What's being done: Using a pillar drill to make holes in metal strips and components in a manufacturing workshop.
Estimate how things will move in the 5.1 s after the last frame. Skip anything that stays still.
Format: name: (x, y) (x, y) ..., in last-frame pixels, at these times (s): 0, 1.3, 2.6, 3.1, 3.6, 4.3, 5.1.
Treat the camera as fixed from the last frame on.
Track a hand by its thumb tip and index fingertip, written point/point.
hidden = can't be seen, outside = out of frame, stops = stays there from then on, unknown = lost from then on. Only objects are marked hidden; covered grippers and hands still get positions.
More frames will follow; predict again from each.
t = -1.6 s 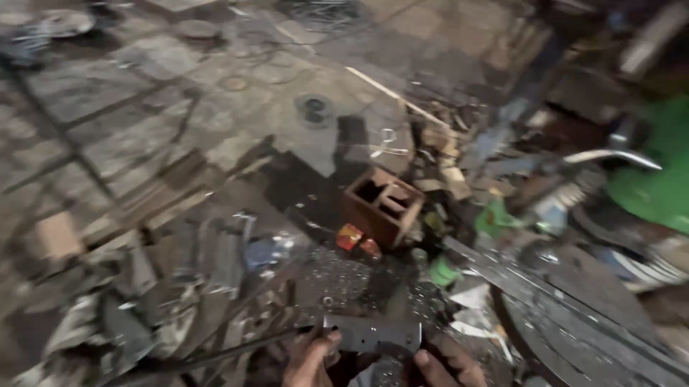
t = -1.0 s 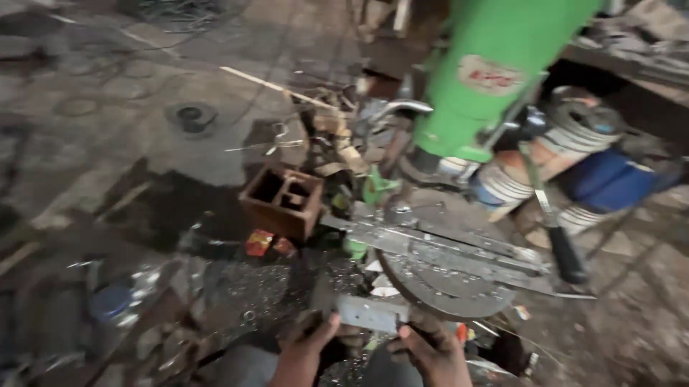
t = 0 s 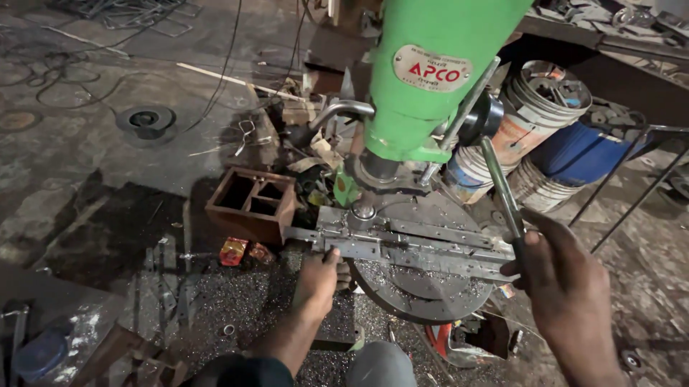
steel drill feed lever with black grip: (510, 210) (487, 217) (484, 217) (475, 204) (469, 204) (464, 204) (459, 200)
left hand: (337, 251)/(342, 260) (343, 255)/(334, 246) (341, 256)/(338, 240) (343, 255)/(338, 244) (318, 269)/(324, 264) (324, 264)/(327, 257) (336, 253)/(324, 260)
right hand: (528, 239)/(526, 216) (467, 244)/(485, 239) (465, 241)/(479, 242) (449, 223)/(455, 240) (448, 221)/(456, 237) (447, 220)/(455, 236) (445, 216)/(454, 232)

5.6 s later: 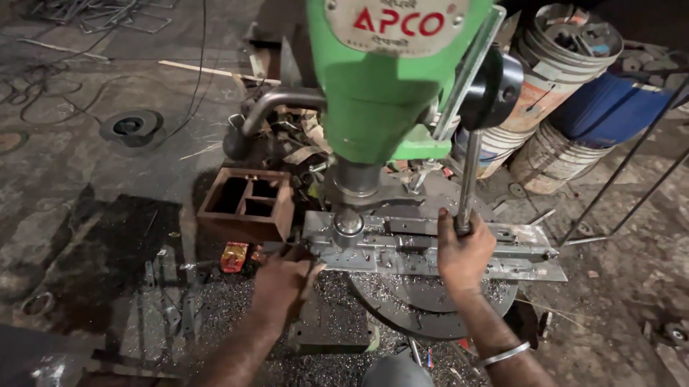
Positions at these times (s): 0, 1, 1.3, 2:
left hand: (314, 273)/(311, 269) (291, 257)/(297, 244) (288, 254)/(297, 248) (311, 269)/(319, 255)

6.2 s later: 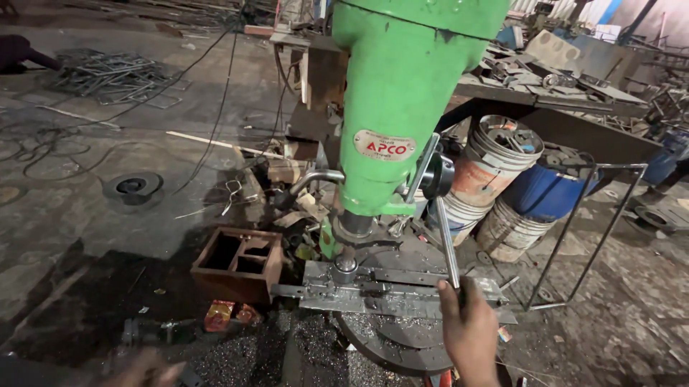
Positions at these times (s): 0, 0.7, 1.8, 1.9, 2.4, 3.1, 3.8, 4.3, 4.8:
small flat steel plate with holes: (189, 377) (335, 303) (323, 341) (323, 331) (353, 328) (355, 333) (348, 327) (325, 331) (350, 326)
left hand: (201, 376)/(207, 351) (321, 308)/(316, 305) (322, 363)/(310, 350) (321, 341)/(311, 330) (359, 343)/(361, 341) (351, 340)/(347, 344) (349, 339)/(350, 348) (328, 339)/(334, 342) (354, 340)/(362, 346)
right hand: (443, 284)/(455, 284) (454, 283)/(464, 289) (449, 287)/(460, 296) (451, 288)/(463, 298) (451, 290)/(462, 293) (451, 286)/(461, 292) (451, 286)/(462, 294) (457, 289)/(467, 297) (454, 288)/(463, 294)

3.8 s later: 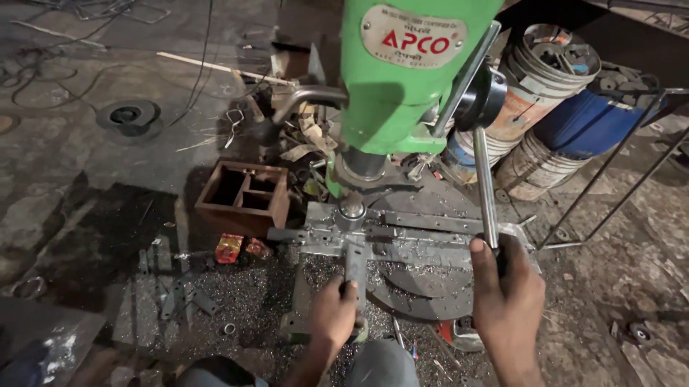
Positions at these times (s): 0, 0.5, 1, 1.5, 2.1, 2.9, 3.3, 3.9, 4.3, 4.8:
small flat steel plate with holes: (355, 273) (330, 277) (357, 273) (399, 267) (359, 264) (368, 279) (347, 248) (350, 248) (354, 246) (350, 249)
steel drill feed lever with black grip: (488, 204) (493, 207) (490, 208) (486, 204) (486, 204) (494, 203) (495, 204) (502, 206) (509, 207) (499, 208)
left hand: (356, 285)/(357, 293) (334, 285)/(340, 287) (361, 287)/(369, 293) (400, 271)/(402, 282) (360, 269)/(361, 273) (363, 284)/(362, 291) (326, 257)/(334, 240) (336, 251)/(323, 243) (326, 254)/(299, 229) (343, 255)/(325, 239)
right hand: (478, 242)/(489, 251) (484, 245)/(495, 254) (481, 245)/(491, 251) (477, 243)/(489, 253) (478, 241)/(488, 246) (488, 242)/(491, 246) (488, 242)/(492, 248) (497, 242)/(504, 239) (490, 244)/(495, 258) (480, 238)/(483, 255)

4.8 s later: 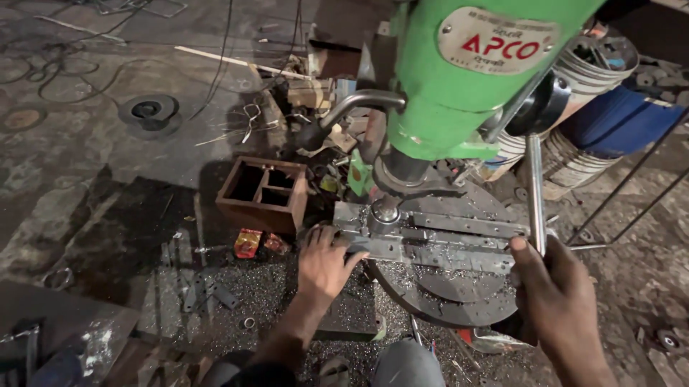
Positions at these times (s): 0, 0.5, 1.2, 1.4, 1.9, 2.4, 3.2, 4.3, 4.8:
steel drill feed lever with black grip: (536, 213) (540, 210) (545, 215) (537, 211) (522, 207) (518, 206) (524, 204) (514, 200) (510, 197)
left hand: (366, 255)/(347, 239) (371, 256)/(334, 227) (371, 256)/(330, 218) (371, 254)/(333, 220) (372, 251)/(337, 220) (366, 251)/(348, 243) (369, 249)/(347, 230) (365, 250)/(346, 237) (347, 255)/(345, 246)
right hand: (515, 243)/(516, 261) (525, 244)/(525, 266) (525, 248)/(525, 260) (514, 244)/(518, 254) (498, 234)/(504, 249) (497, 231)/(505, 247) (493, 240)/(498, 254) (484, 219)/(495, 244) (484, 216)/(490, 240)

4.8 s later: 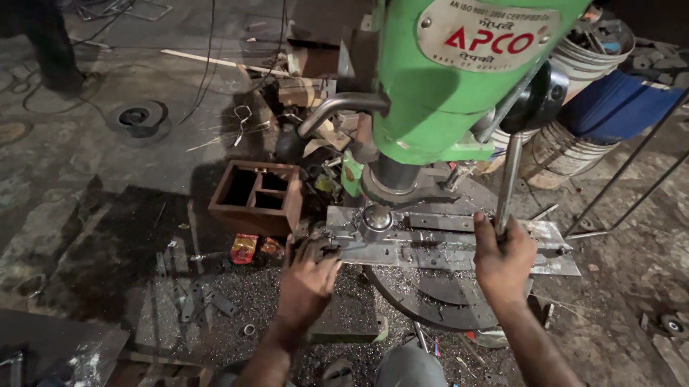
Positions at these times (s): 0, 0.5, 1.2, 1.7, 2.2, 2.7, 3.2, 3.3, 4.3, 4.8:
small flat steel plate with holes: (368, 254) (367, 254) (367, 256) (368, 257) (363, 255) (358, 253) (353, 250) (354, 251) (356, 253) (359, 255)
steel drill feed lever with black grip: (506, 193) (500, 192) (495, 192) (487, 192) (456, 188) (469, 191) (471, 183) stops
left hand: (338, 261)/(337, 250) (217, 284)/(233, 277) (326, 260)/(328, 264) (315, 254)/(324, 243) unknown
right hand: (479, 214)/(486, 239) (477, 210)/(486, 227) (476, 209)/(482, 218) (471, 206)/(477, 216) (444, 200)/(462, 196) (460, 198)/(470, 194) (455, 197)/(464, 207) stops

